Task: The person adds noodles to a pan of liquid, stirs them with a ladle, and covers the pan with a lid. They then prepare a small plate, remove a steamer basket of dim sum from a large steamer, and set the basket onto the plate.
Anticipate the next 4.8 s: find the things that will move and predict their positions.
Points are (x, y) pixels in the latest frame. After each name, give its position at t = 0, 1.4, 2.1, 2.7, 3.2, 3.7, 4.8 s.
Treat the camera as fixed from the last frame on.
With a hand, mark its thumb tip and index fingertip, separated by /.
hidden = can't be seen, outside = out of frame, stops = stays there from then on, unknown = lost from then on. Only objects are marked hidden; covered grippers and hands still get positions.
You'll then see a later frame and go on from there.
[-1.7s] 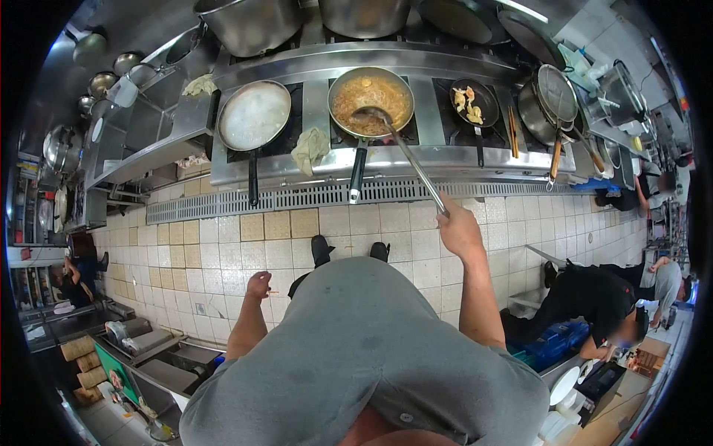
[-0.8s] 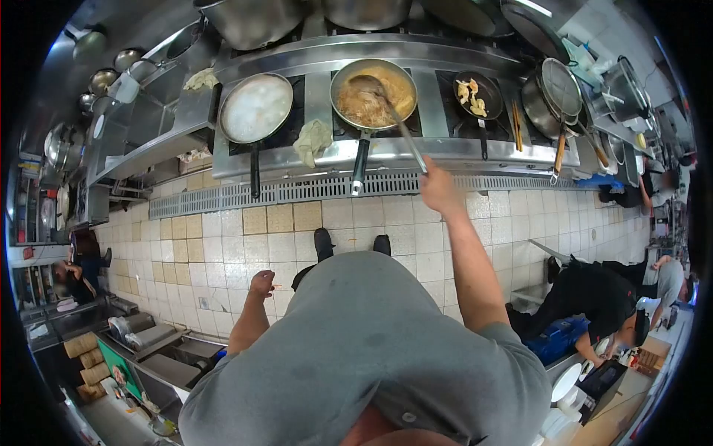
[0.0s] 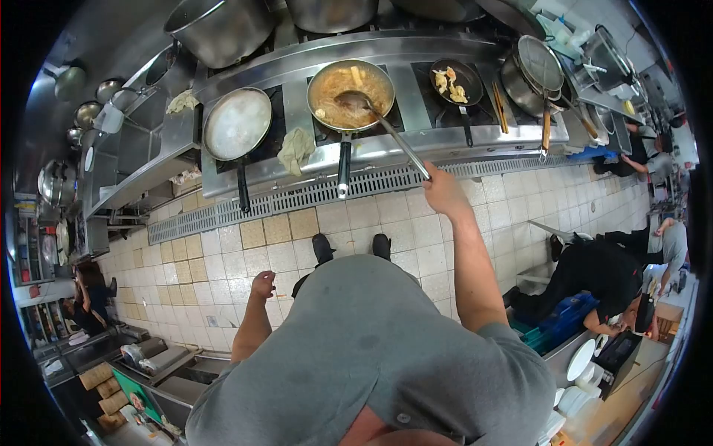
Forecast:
long steel ladle with wooden handle: (389, 128) (376, 132) (399, 145) (409, 133) (412, 128) (384, 130) (342, 128)
pale green cloth: (296, 149) (296, 149) (314, 149) (427, 133) (369, 146) (241, 227) (205, 170)
left hand: (274, 269)/(273, 268) (278, 270)/(276, 270) (324, 165)/(317, 145) (432, 146)/(430, 128) (368, 158)/(369, 140) (239, 225)/(237, 220) (211, 181)/(204, 176)
right hand: (425, 182)/(425, 158) (410, 199)/(413, 177) (432, 230)/(436, 210) (456, 209)/(457, 186) (440, 196)/(442, 176) (412, 193)/(413, 173) (347, 196)/(357, 176)

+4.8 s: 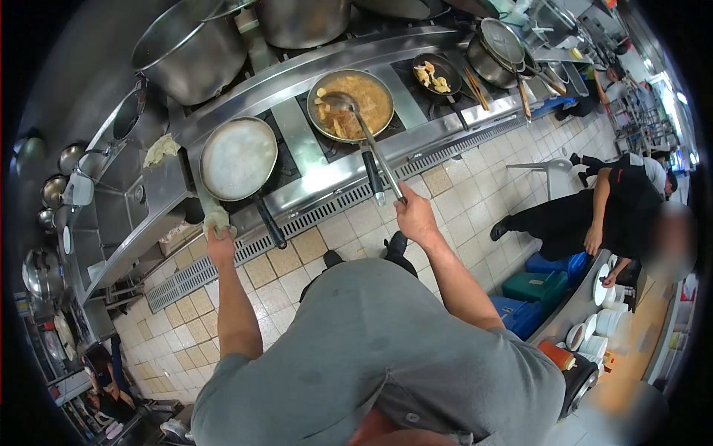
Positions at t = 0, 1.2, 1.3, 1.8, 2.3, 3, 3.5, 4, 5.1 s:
long steel ladle with wooden handle: (369, 138) (410, 122) (396, 124) (386, 120) (406, 114) (407, 106) (408, 110) (408, 110) hidden
frying pan of noodles in brown broth: (350, 106) (350, 106) (350, 106) (350, 106) (350, 106) (350, 106) (353, 103) (368, 110) hidden
left hand: (226, 227)/(215, 223) (356, 244)/(347, 240) (349, 265)/(342, 266) (317, 255)/(311, 255) (321, 242)/(316, 242) (337, 206)/(340, 207) (391, 152)/(392, 162) (387, 218)/(384, 223) (591, 240)/(587, 239)
right hand: (400, 201)/(401, 180) (459, 165)/(450, 149) (448, 160)/(438, 146) (437, 166)/(431, 148) (432, 162)/(430, 145) (424, 138)/(428, 128) (475, 244)/(474, 243) (511, 295)/(507, 300) (612, 328)/(611, 330)

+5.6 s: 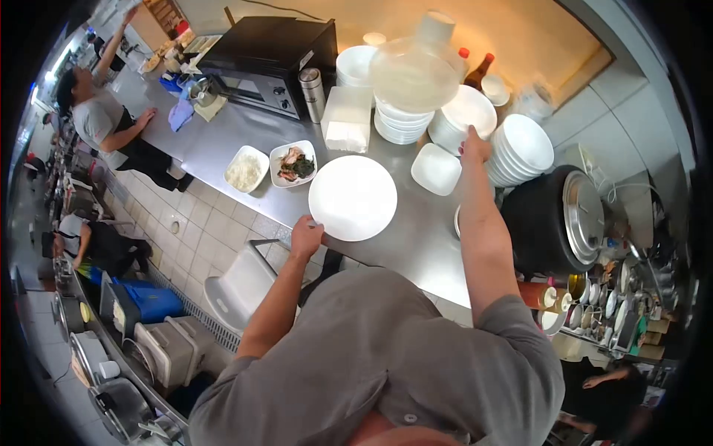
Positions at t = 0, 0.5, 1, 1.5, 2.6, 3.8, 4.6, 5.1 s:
small round white plate: (468, 111) (475, 120) (464, 130) (436, 246) (436, 249) (436, 249) (436, 249) (431, 255)
white paper napkin: hidden hidden hidden hidden hidden (346, 138) (413, 258) (421, 256)
left hand: (323, 221)/(315, 215) (342, 143)/(343, 131) (347, 136)/(346, 134) (348, 135)/(347, 134) (348, 135)/(347, 134) (344, 134)/(341, 134) (409, 229)/(409, 229) (413, 219)/(414, 217)
right hand: (470, 121)/(467, 133) (479, 133)/(483, 137) (476, 143)/(483, 138) (458, 261)/(458, 247) (462, 283)/(462, 279) (354, 159)/(351, 148) (433, 259)/(443, 253) (454, 266)/(474, 257)

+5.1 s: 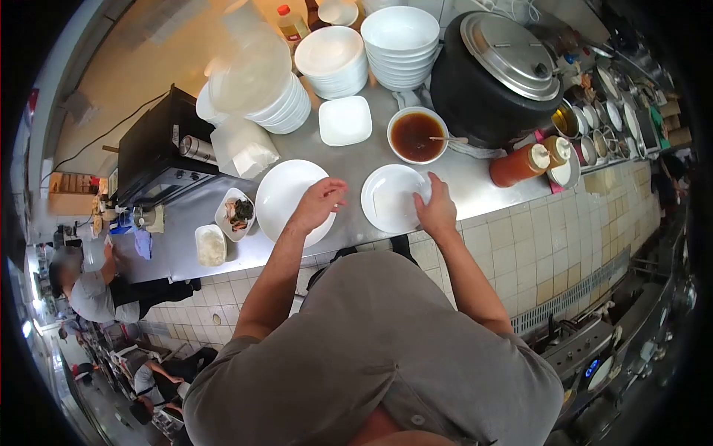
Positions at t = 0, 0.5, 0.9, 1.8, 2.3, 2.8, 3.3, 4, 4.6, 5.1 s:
translucent plastic bowl: (250, 71) (248, 75) (247, 72) (196, 93) (209, 83) (211, 82) (197, 93) (322, 42) stops
small bluish-white bowl: hidden hidden hidden (254, 87) (254, 87) (254, 87) (254, 87) (254, 87) (253, 86) (195, 88)
left hand: (342, 188)/(345, 183) (228, 121)/(204, 111) (222, 137)/(200, 127) (210, 116)/(196, 105) (222, 113)/(222, 94) (186, 76)/(180, 63) (199, 118)/(198, 116) (305, 75)/(298, 60) (264, 116)/(258, 107) (208, 98)/(201, 94)
right hand: (418, 195)/(432, 173) (491, 223)/(504, 212) (492, 257)/(502, 251) (483, 277)/(482, 279) (480, 280)/(477, 280) (485, 282)/(482, 284) (473, 289)/(471, 290) (472, 272)/(469, 272) (475, 264)/(475, 262) (473, 277)/(470, 277)

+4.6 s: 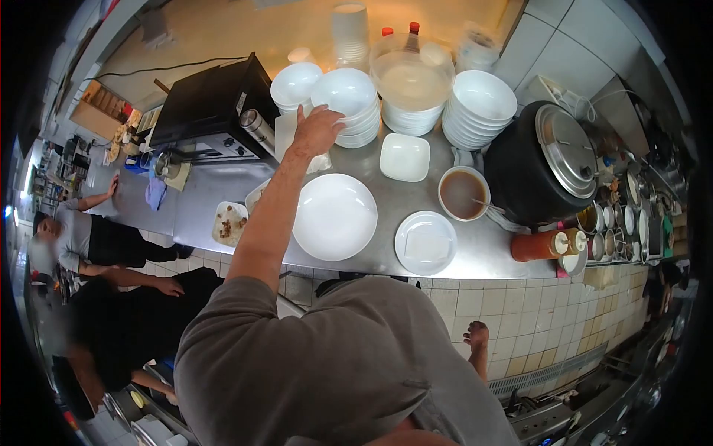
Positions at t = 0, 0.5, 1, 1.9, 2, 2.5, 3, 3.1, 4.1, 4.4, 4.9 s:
small bluish-white bowl: (342, 93) (287, 68) (296, 81) (296, 81) (296, 81) (296, 81) (296, 81) (296, 81) hidden hidden hidden
round white bowl: hidden (345, 98) (345, 98) (372, 129) (410, 182) (435, 237) (436, 242) (436, 242) (436, 242) hidden hidden
left hand: (344, 125)/(339, 114) (298, 85)/(292, 77) (321, 91)/(318, 83) (347, 120)/(355, 120) (388, 166)/(395, 168) (440, 270)/(442, 267) (418, 286)/(419, 276) (403, 294)/(407, 285) (490, 333)/(492, 330) (474, 301)/(474, 297) (560, 369)/(558, 364)
right hand: (471, 322)/(471, 321) (465, 333)/(462, 332) (470, 330)/(467, 330) (470, 329)/(467, 330) (473, 327)/(471, 327) (477, 346)/(477, 345) (451, 373)/(452, 371) (432, 385)/(433, 383) (415, 417)/(409, 417) (462, 428)/(456, 426) (439, 419)/(438, 415)

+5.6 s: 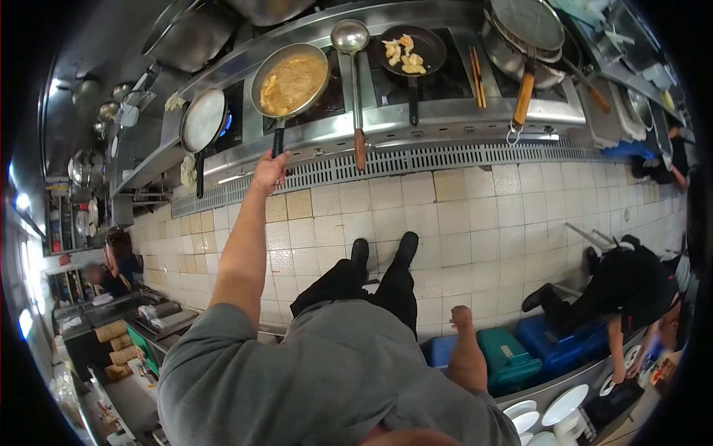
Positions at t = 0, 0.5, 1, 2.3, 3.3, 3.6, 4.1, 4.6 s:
left hand: (290, 149)/(286, 152) (271, 155)/(284, 160) (319, 151)/(316, 154) (319, 148)/(319, 153) (323, 149)/(313, 153) (325, 149)/(313, 153) (316, 149)/(313, 151) (318, 149)/(313, 151)
right hand: (450, 315)/(451, 313) (436, 286)/(437, 282) (431, 305)/(431, 304) (427, 309)/(426, 308) (428, 305)/(426, 305) stops

